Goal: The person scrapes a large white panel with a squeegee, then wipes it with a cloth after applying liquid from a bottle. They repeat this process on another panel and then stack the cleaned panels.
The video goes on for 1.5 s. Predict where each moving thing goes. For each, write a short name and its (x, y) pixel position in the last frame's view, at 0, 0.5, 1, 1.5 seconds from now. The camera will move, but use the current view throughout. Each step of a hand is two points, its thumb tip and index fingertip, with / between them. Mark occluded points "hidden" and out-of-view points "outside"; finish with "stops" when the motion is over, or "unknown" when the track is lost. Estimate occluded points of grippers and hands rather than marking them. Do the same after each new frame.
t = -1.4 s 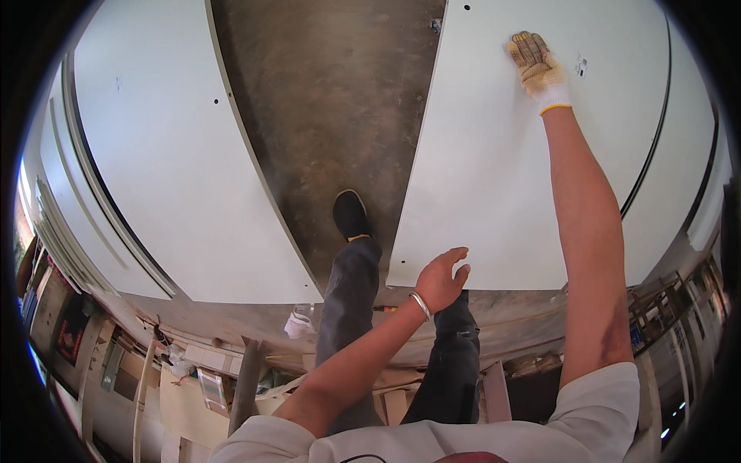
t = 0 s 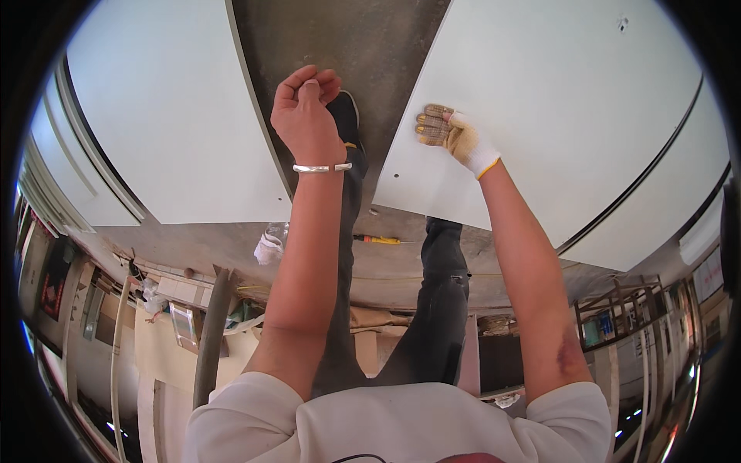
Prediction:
small dark scraper: hidden (389, 248) (449, 267) (468, 287)
left hand: (311, 80)/(314, 70) (334, 133)/(340, 125) (382, 249)/(384, 245) (313, 311)/(311, 304)
right hand: (438, 120)/(420, 115) (391, 237)/(383, 233) (460, 261)/(451, 253) (488, 288)/(483, 279)

